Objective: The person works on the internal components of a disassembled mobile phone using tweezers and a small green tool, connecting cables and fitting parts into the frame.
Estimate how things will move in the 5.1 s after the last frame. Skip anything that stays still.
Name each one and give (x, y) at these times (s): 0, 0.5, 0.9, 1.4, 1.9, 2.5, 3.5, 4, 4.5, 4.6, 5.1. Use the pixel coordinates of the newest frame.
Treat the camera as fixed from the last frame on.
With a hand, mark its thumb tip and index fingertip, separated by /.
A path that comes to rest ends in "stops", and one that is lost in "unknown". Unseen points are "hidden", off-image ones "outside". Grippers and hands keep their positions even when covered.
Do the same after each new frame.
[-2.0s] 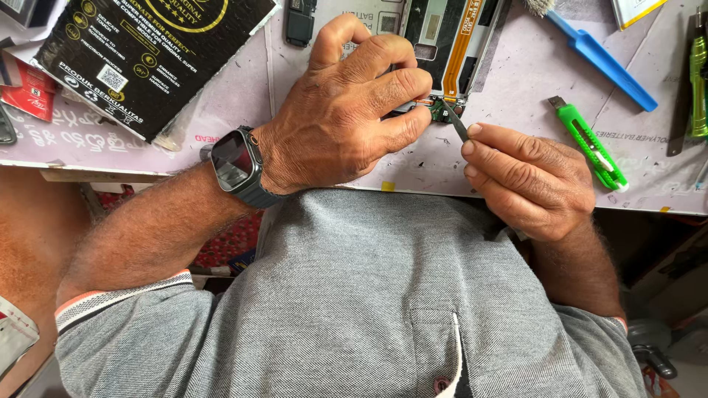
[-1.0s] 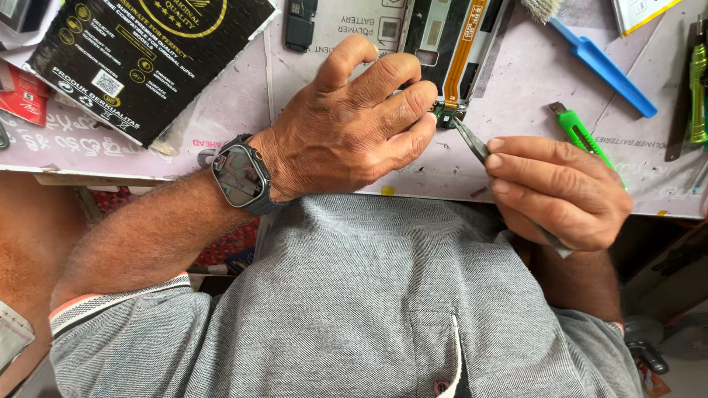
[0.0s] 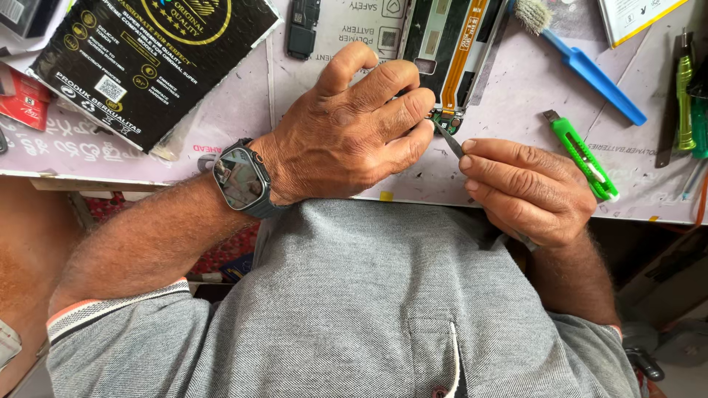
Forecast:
metal tweezers: (473, 166) (473, 169) (472, 168) (470, 169) (469, 168) (469, 167) (489, 178) (504, 177) (589, 206) (540, 163) (507, 92)
right hand: (463, 173)/(478, 179) (466, 174)/(480, 183) (465, 175)/(481, 182) (464, 175)/(481, 183) (462, 172)/(477, 181) (465, 174)/(477, 182) (472, 173)/(489, 174) (485, 155)/(503, 164) (548, 177)/(553, 169) (527, 155)/(514, 138) (473, 78)/(504, 104)

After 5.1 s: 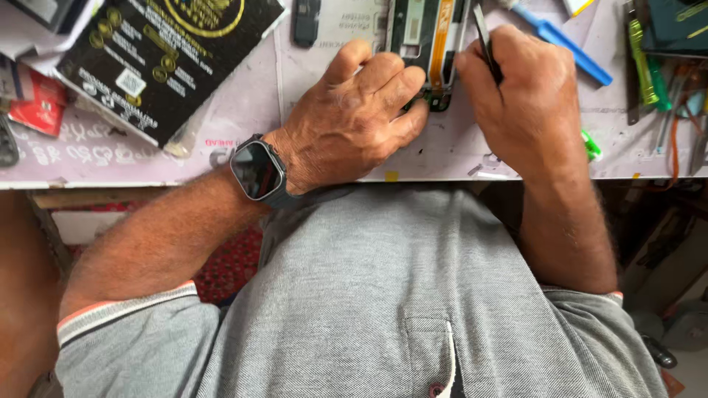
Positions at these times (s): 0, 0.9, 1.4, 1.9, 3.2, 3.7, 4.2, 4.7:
metal tweezers: (493, 66) (464, 43) (505, 74) (493, 89) (518, 78) stops
disassembled phone frame with orange flex cable: (425, 38) (414, 37) (413, 37) (419, 39) (455, 23) (468, 7) (471, 12) (474, 15)
left hand: (401, 115)/(403, 109) (399, 129)/(408, 109) (397, 122)/(411, 103) (402, 132)/(424, 111) (431, 99)/(455, 32) (438, 84)/(445, 33) (438, 82)/(438, 32) (434, 84)/(438, 36)
right hand: (462, 56)/(492, 78) (451, 44)/(475, 63) (450, 81)/(469, 58) (443, 92)/(449, 73) (462, 81)/(469, 59) (460, 72)/(479, 51) (459, 72)/(480, 47) (455, 76)/(481, 39)

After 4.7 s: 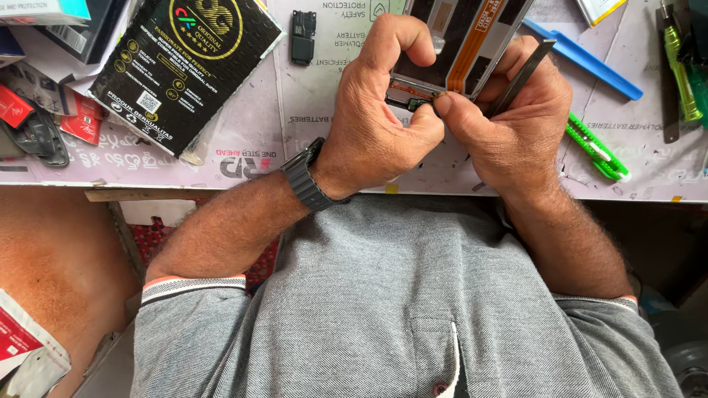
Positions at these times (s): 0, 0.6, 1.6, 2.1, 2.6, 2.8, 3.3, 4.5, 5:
metal tweezers: (510, 93) (531, 76) (544, 104) (540, 108) (533, 102) (536, 101) (538, 100) (529, 107) (525, 110)
disassembled phone frame with orange flex cable: (458, 38) (444, 25) outside outside outside outside outside outside outside
left hand: (425, 105)/(419, 63) (419, 103)/(448, 69) (418, 87)/(432, 49) (417, 76)/(433, 36) (418, 82)/(435, 38) (419, 84)/(434, 44) (416, 85)/(432, 44) (416, 86)/(420, 48) (413, 88)/(420, 55)
right hand: (445, 97)/(469, 59) (491, 79)/(480, 76) (535, 112)/(555, 95) (522, 107)/(552, 89) (517, 101)/(548, 83) (523, 103)/(551, 83) (527, 99)/(550, 84) (512, 103)/(544, 89) (508, 105)/(540, 92)

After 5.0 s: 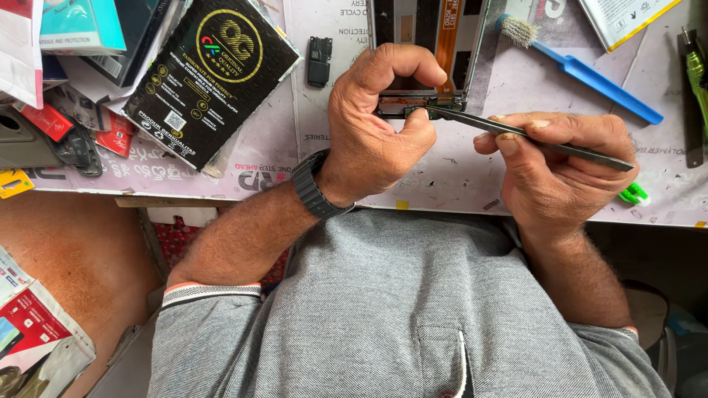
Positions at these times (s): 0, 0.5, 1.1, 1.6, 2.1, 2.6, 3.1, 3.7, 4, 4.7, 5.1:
metal tweezers: (531, 138) (600, 143) (525, 116) (517, 110) (523, 109) (611, 128) (562, 124) (559, 112) (559, 109) stops
disassembled phone frame with orange flex cable: (427, 31) (437, 39) (438, 26) (433, 21) (440, 16) (435, 25) (436, 24) (435, 28) (436, 30) (440, 33) (446, 32)
left hand: (422, 113)/(428, 85) (419, 114)/(428, 93) (445, 117)/(455, 81) (442, 112)/(454, 76) (439, 113)/(452, 78) (432, 109)/(442, 75) (434, 109)/(447, 73) (430, 116)/(447, 79) (426, 119)/(447, 80) (430, 116)/(452, 85) (431, 113)/(457, 88)
right hand: (514, 133)/(546, 122) (537, 131)/(555, 105) (466, 118)/(481, 91) (464, 112)/(479, 92) (474, 108)/(483, 93) (659, 122)/(628, 117) (549, 123)/(584, 110) (557, 113)/(586, 103) (557, 107)/(581, 102) stops

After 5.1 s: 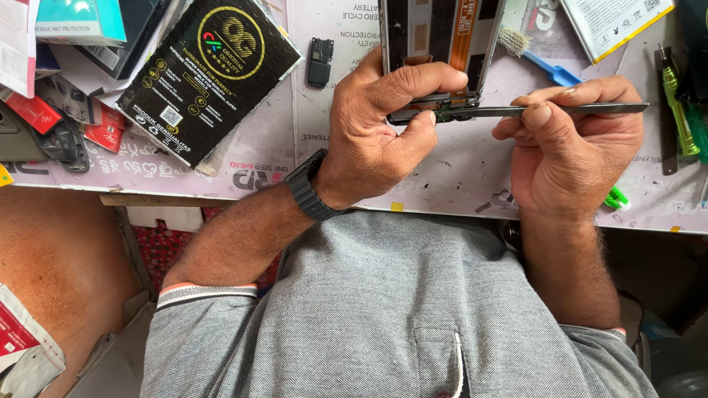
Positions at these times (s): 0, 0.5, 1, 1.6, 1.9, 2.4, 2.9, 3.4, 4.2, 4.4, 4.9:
metal tweezers: (544, 109) (542, 109) (543, 111) (541, 115) (547, 119) (558, 131) (513, 132) (506, 129) (514, 123) (549, 154) (547, 147)
disassembled phone frame with orange flex cable: (441, 35) (437, 36) (435, 37) (438, 41) (441, 14) (427, 25) (435, 29) (437, 38) (442, 37) (430, 33) (423, 27)
left hand: (425, 114)/(451, 89) (424, 113)/(448, 83) (427, 114)/(449, 84) (425, 115)/(441, 93) (425, 111)/(438, 89) (413, 109)/(425, 85) (416, 115)/(425, 98) (419, 119)/(419, 104) (419, 121)/(430, 101) (413, 117)/(419, 93) (409, 110)/(415, 91)
right hand: (543, 106)/(563, 103) (541, 106)/(564, 102) (539, 107)/(562, 105) (534, 111)/(559, 109) (540, 119)/(568, 108) (557, 128)/(585, 121) (457, 125)/(472, 96) (446, 126)/(465, 113) (476, 121)/(480, 101) (601, 118)/(540, 121) (553, 150)/(591, 134)

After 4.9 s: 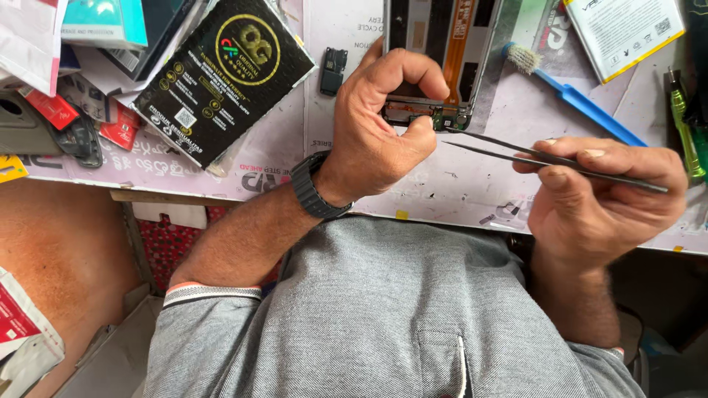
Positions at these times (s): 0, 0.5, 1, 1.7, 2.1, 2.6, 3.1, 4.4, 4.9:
metal tweezers: (555, 163) (539, 151) (542, 145) (538, 148) (569, 162) (551, 135) (513, 120) (515, 123) (518, 132)
left hand: (422, 121)/(430, 103) (423, 122)/(433, 100) (422, 124)/(434, 101) (423, 123)/(431, 102) (422, 125)/(427, 107) (423, 114)/(425, 92) (436, 115)/(442, 93) (435, 117)/(445, 95) (438, 121)/(445, 97)
right hand: (561, 166)/(598, 152) (546, 154)/(587, 141) (549, 147)/(586, 135) (541, 148)/(582, 140) (580, 163)/(622, 149) (517, 135)/(521, 116) (452, 118)/(475, 104) (464, 123)/(477, 98) (469, 132)/(482, 95)

